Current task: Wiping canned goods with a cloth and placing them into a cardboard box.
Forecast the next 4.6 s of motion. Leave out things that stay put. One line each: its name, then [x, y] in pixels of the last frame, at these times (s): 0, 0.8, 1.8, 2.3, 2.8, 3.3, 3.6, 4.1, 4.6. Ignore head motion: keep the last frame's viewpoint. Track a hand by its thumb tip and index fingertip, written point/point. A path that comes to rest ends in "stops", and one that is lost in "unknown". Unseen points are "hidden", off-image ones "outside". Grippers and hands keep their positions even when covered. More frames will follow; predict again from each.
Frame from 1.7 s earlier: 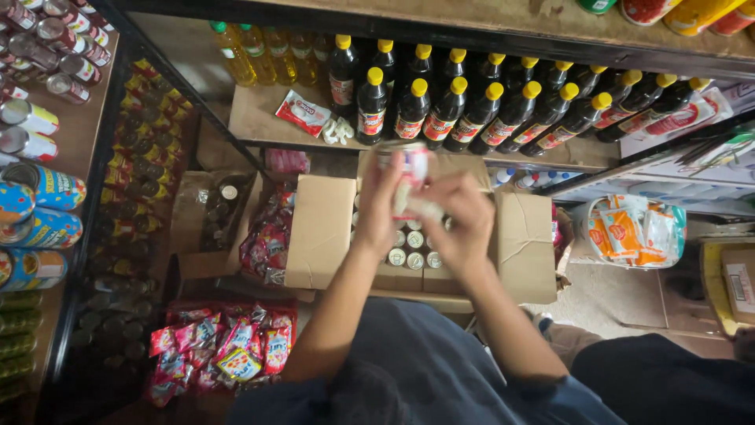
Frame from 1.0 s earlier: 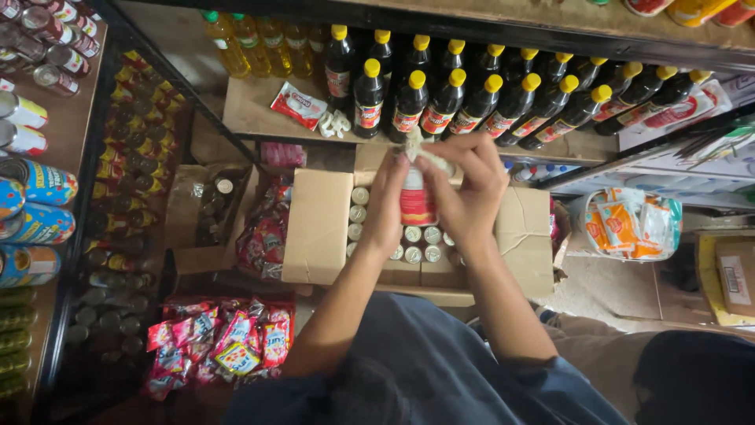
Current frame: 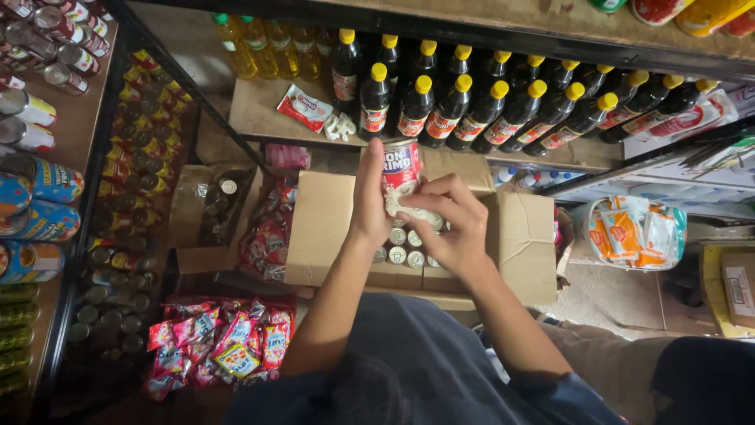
red-labelled tuna can: [400, 169] [423, 180] [415, 181] [415, 182] [420, 183] [423, 187] [412, 184] [424, 187] [418, 186]
small white cloth: [413, 213] [484, 158] [430, 195] [428, 181] [437, 188] [443, 174] [430, 197] [429, 191] [430, 205]
left hand: [385, 150]/[409, 140] [457, 210]/[432, 149] [438, 189]/[427, 157] [433, 188]/[427, 155] [439, 187]/[434, 154] [443, 189]/[429, 159] [436, 179]/[424, 153] [439, 182]/[437, 159] [444, 184]/[428, 159]
right hand: [402, 208]/[407, 196] [473, 164]/[482, 151] [432, 201]/[429, 196] [426, 187]/[431, 182] [428, 182]/[428, 177] [434, 174]/[435, 167] [430, 193]/[430, 188] [429, 187]/[429, 182] [432, 204]/[428, 198]

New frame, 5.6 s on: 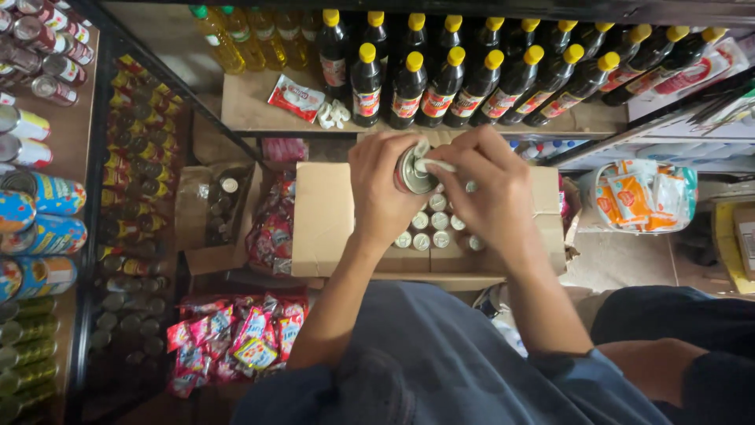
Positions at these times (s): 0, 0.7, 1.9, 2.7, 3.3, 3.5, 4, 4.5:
red-labelled tuna can: [415, 170] [417, 150] [404, 145] [403, 148] [407, 156] [404, 142] [409, 158] [404, 161]
small white cloth: [431, 163] [433, 158] [408, 154] [404, 156] [420, 138] [391, 166] [418, 143] [416, 149]
left hand: [436, 165]/[423, 140] [394, 119]/[420, 123] [374, 116]/[415, 126] [375, 117]/[413, 124] [375, 120]/[413, 127] [373, 113]/[411, 123] [382, 119]/[418, 126] [380, 125]/[418, 132]
right hand: [427, 164]/[425, 160] [435, 172]/[435, 164] [418, 157]/[406, 161] [415, 156]/[404, 156] [427, 145]/[422, 152] [407, 165]/[401, 170] [425, 147]/[418, 150] [426, 158]/[414, 160]

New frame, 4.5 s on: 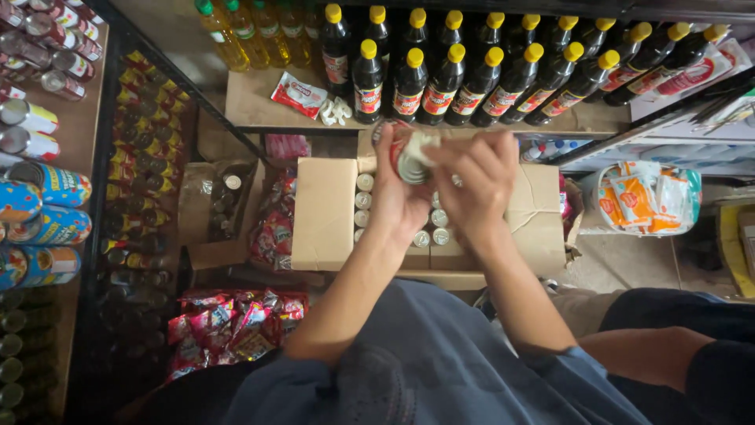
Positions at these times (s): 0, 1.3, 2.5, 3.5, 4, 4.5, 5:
red-labelled tuna can: [409, 159] [410, 163] [414, 158] [416, 168] [420, 165] [460, 194] [489, 195]
small white cloth: [421, 146] [419, 157] [416, 166] [429, 157] [433, 187] [491, 151] [531, 163]
left hand: [386, 123]/[424, 131] [383, 131]/[420, 139] [393, 129]/[429, 140] [395, 134]/[429, 141] [413, 149]/[426, 146] [453, 150]/[471, 160] [503, 162]/[502, 172]
right hand: [431, 156]/[420, 157] [432, 161]/[422, 165] [420, 176]/[415, 171] [444, 167]/[431, 165] [445, 191]/[437, 186] [493, 165]/[492, 158] [525, 175]/[527, 169]

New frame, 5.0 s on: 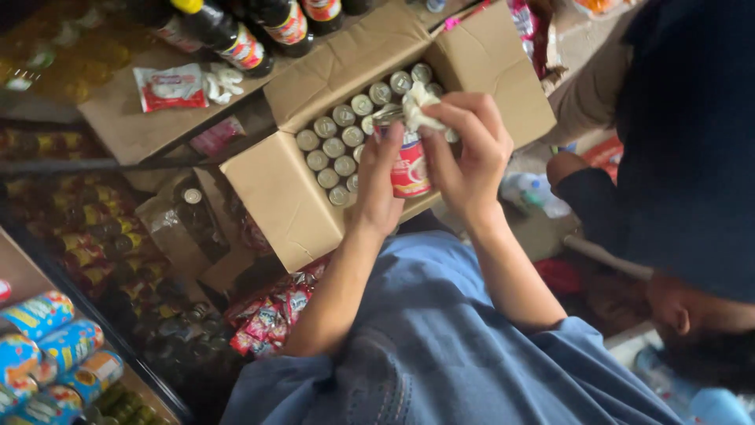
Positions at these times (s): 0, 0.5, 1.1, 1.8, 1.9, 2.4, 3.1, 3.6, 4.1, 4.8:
red-labelled tuna can: [405, 159] [322, 184] [383, 134] [431, 122] [428, 119] [425, 112] hidden hidden hidden hidden
small white cloth: [421, 110] [321, 144] [415, 130] hidden hidden hidden [426, 166] [394, 149] [317, 75] outside
left hand: [393, 119]/[405, 116] [336, 177]/[327, 146] [397, 141]/[371, 112] [421, 130]/[422, 106] [421, 134]/[419, 105] [425, 131]/[418, 106] [378, 215]/[370, 202] [285, 132]/[273, 119] outside unknown
right hand: [421, 132]/[422, 118] [326, 153]/[326, 141] [403, 130]/[396, 125] [428, 129]/[426, 134] [429, 131]/[426, 133] [432, 141]/[426, 141] [432, 178]/[419, 168] [402, 160]/[384, 146] outside outside

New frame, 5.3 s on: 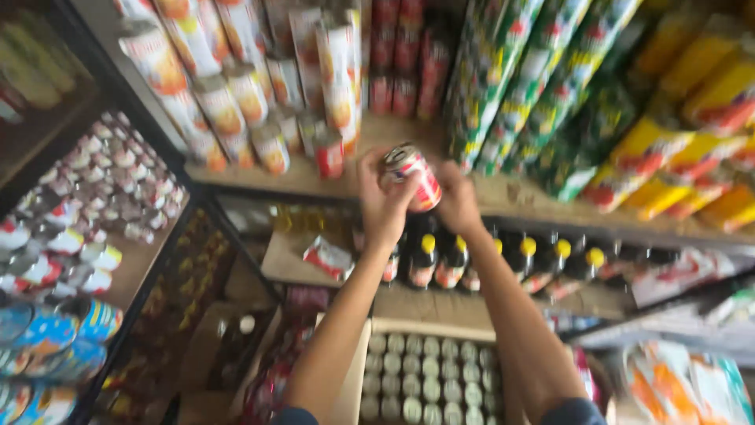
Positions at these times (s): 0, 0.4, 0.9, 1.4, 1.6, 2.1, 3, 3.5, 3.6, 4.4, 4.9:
small white cloth: [415, 221] [414, 268] [411, 349] hidden hidden hidden [390, 346] [392, 350] [393, 347] [395, 323] [404, 308]
red-labelled tuna can: [412, 178] [401, 290] [398, 319] [401, 339] [400, 343] [385, 329] [388, 341] [382, 328] [387, 340] [391, 342] [397, 346]
left hand: [420, 176]/[389, 149] [401, 270]/[396, 254] [385, 308]/[394, 295] [387, 325]/[406, 308] [403, 334]/[410, 314] [372, 320]/[394, 305] [365, 324]/[388, 309] [372, 317]/[381, 300] [379, 322]/[384, 309] [379, 319]/[390, 302] [386, 313]/[401, 293]
right hand: [433, 186]/[433, 167] [416, 343]/[405, 310] outside/[392, 358] outside/[400, 349] outside/[404, 335] outside/[388, 354] [391, 400]/[393, 348] outside/[383, 359] [383, 404]/[389, 339] [382, 400]/[385, 332] [384, 384]/[391, 317]

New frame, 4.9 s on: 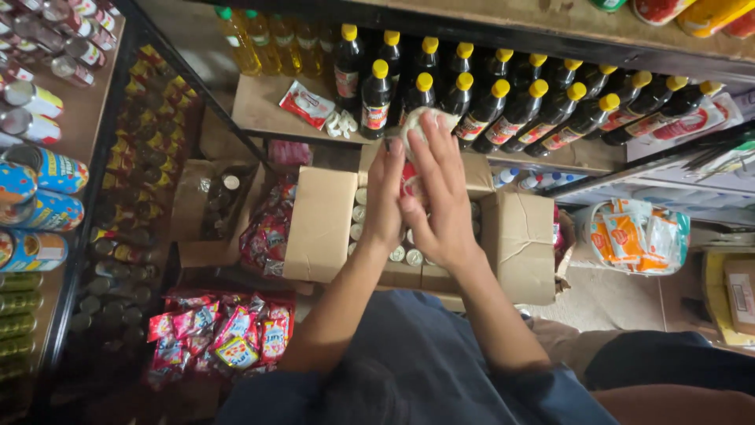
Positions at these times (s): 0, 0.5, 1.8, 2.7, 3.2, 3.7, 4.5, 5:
small white cloth: [425, 124] [422, 156] [423, 161] [439, 129] [465, 113] [443, 125] [437, 125] [419, 163]
red-labelled tuna can: [410, 172] [407, 157] [407, 147] [422, 131] [437, 159] [424, 153] [414, 162] [399, 132]
left hand: [401, 132]/[416, 114] [400, 138]/[414, 125] [401, 126]/[401, 106] [413, 109]/[424, 106] [422, 128]/[455, 129] [417, 121]/[432, 111] [409, 122]/[431, 117] [387, 112]/[392, 102]
right hand: [400, 208]/[408, 137] [401, 236]/[405, 170] [401, 225]/[406, 165] [412, 200]/[420, 138] [432, 186]/[440, 125] [419, 210]/[424, 144] [411, 210]/[409, 142] [402, 231]/[394, 172]

